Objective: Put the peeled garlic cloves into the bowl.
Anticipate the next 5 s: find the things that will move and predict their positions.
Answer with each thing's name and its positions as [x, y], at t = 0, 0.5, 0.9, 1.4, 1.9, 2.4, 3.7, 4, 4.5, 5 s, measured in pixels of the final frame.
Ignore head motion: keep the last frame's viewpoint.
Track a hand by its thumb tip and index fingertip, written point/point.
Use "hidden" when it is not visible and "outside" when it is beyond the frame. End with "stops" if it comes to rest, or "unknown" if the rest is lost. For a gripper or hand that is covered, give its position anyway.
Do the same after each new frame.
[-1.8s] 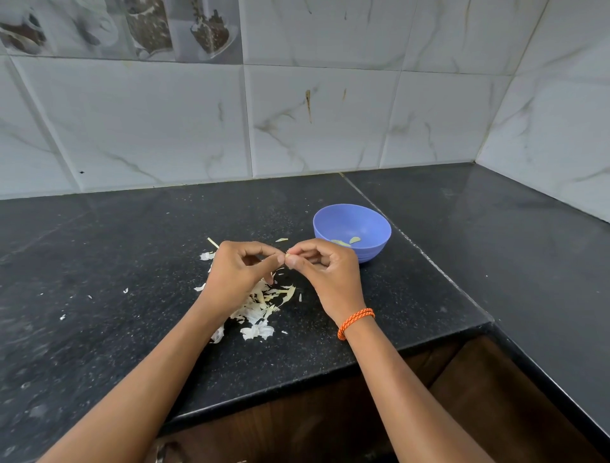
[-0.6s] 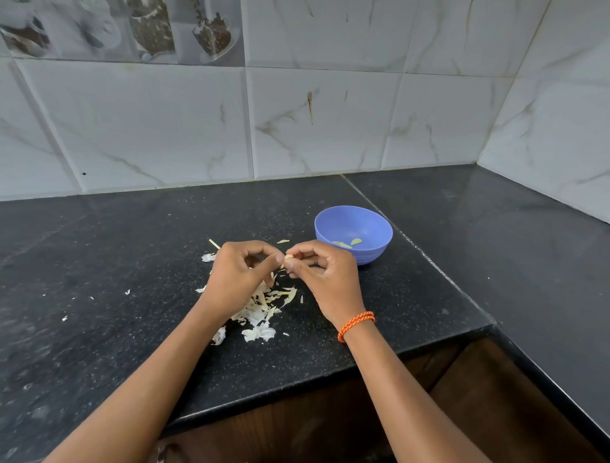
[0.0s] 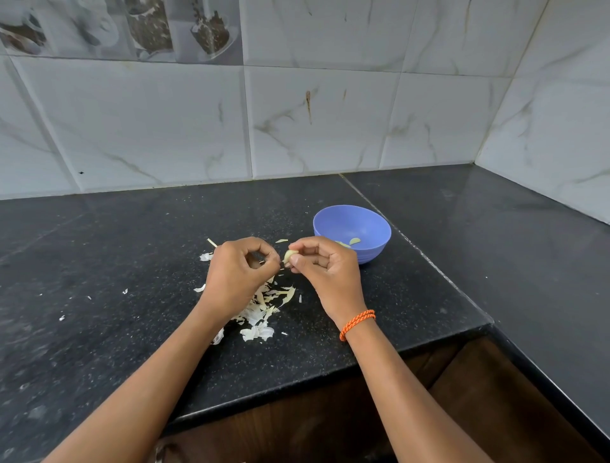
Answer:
small garlic clove: [290, 256] [287, 255] [285, 255] [287, 255] [311, 227] hidden [343, 244] stops
small garlic clove: hidden hidden hidden hidden hidden hidden hidden hidden [268, 256] [283, 266]
large white piece of garlic skin: hidden hidden hidden hidden hidden hidden [277, 261] [266, 276] [277, 308] [277, 308]
left hand: [275, 257]/[276, 265] [283, 262]/[289, 252] [281, 255]/[282, 252] [281, 258]/[281, 255] [270, 257]/[278, 258] [258, 250]/[266, 245] [256, 261]/[270, 257] [251, 258]/[272, 251] [262, 257]/[273, 250] [262, 263]/[273, 254]
right hand: [295, 258]/[294, 249] [298, 252]/[297, 251] [296, 251]/[293, 256] [289, 261]/[288, 247] [318, 223]/[315, 224] [332, 228]/[320, 228] [292, 254]/[285, 255] [284, 271]/[277, 274] [277, 258]/[272, 254] [291, 264]/[280, 264]

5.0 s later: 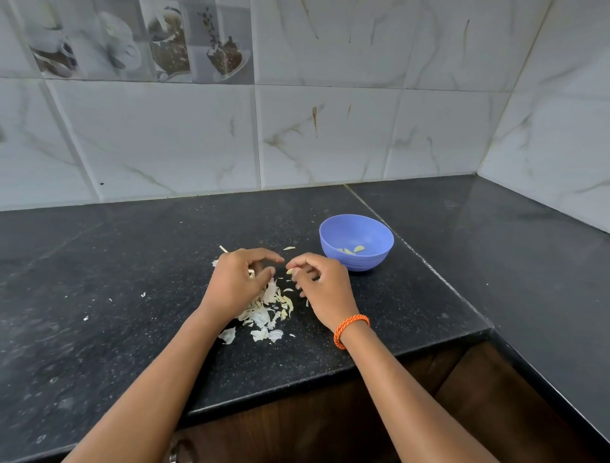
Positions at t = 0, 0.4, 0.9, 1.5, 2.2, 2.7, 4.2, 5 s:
small garlic clove: [291, 271] [290, 273] [289, 276] [288, 267] [293, 265] [286, 258] [302, 272] [284, 258]
left hand: [271, 268]/[281, 260] [273, 280]/[284, 284] [270, 273]/[281, 269] [289, 269]/[287, 271] [286, 262]/[289, 267] [277, 256]/[282, 259] [260, 283]/[296, 275] [277, 269]/[287, 268]
right hand: [299, 269]/[289, 269] [295, 270]/[290, 277] [299, 268]/[292, 274] [295, 264]/[290, 267] [297, 270]/[298, 274] [305, 264]/[291, 266] [308, 270]/[298, 270] [292, 255]/[286, 261]

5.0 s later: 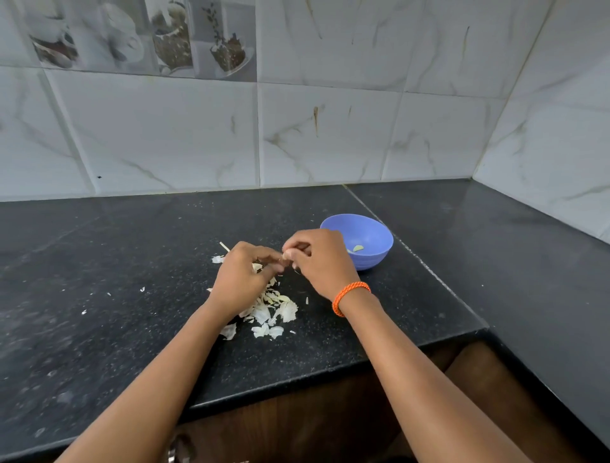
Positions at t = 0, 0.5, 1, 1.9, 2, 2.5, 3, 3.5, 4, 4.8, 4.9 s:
left hand: [278, 266]/[288, 266] [287, 262]/[286, 265] [287, 263]/[286, 268] [283, 265]/[281, 270] [283, 266]/[280, 271] [290, 261]/[292, 257] [285, 260]/[288, 261] stops
right hand: [292, 253]/[287, 258] [299, 262]/[295, 260] [302, 260]/[296, 253] [299, 263]/[289, 258] [295, 263]/[289, 259] [298, 261]/[302, 252] [297, 257]/[294, 255] [296, 262]/[290, 260] [293, 262]/[290, 256] [293, 264]/[292, 262] [292, 264]/[291, 262]

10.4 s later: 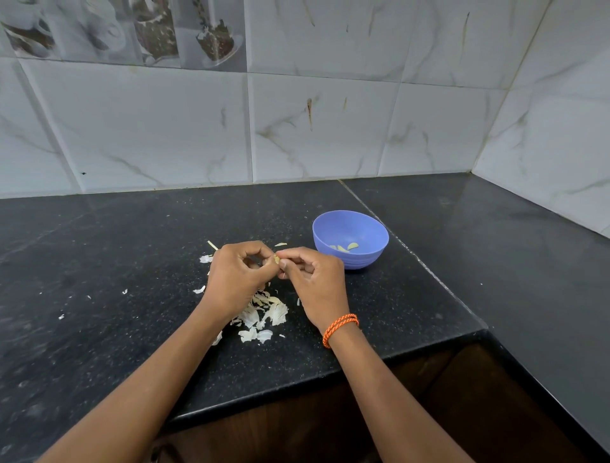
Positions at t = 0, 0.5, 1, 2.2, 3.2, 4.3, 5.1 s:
left hand: [280, 258]/[278, 268] [276, 257]/[281, 263] [272, 259]/[264, 264] [270, 263]/[265, 247] [267, 254]/[276, 251] [277, 260]/[280, 260] [277, 262]/[279, 265]
right hand: [286, 262]/[279, 256] [293, 262]/[286, 247] [295, 257]/[283, 253] [288, 265]/[291, 254] [294, 266]/[290, 231] [288, 260]/[285, 258] [288, 266]/[283, 264]

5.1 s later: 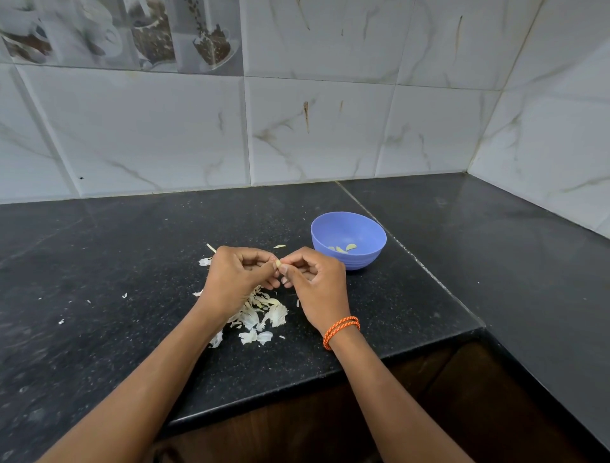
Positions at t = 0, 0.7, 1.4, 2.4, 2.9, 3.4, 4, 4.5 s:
small garlic clove: [278, 263] [277, 261] [280, 259] [286, 253] [338, 237] hidden hidden hidden
left hand: [276, 264]/[278, 267] [276, 262]/[279, 267] [276, 259]/[277, 266] [257, 256]/[273, 264] [266, 259]/[265, 264] [240, 241]/[249, 240] [243, 247]/[251, 248] [211, 274]/[236, 257]
right hand: [287, 268]/[282, 266] [288, 263]/[279, 262] [291, 260]/[280, 258] [294, 249]/[291, 252] [352, 233]/[335, 234] [354, 223]/[332, 221] [303, 236]/[293, 238] [247, 273]/[242, 257]

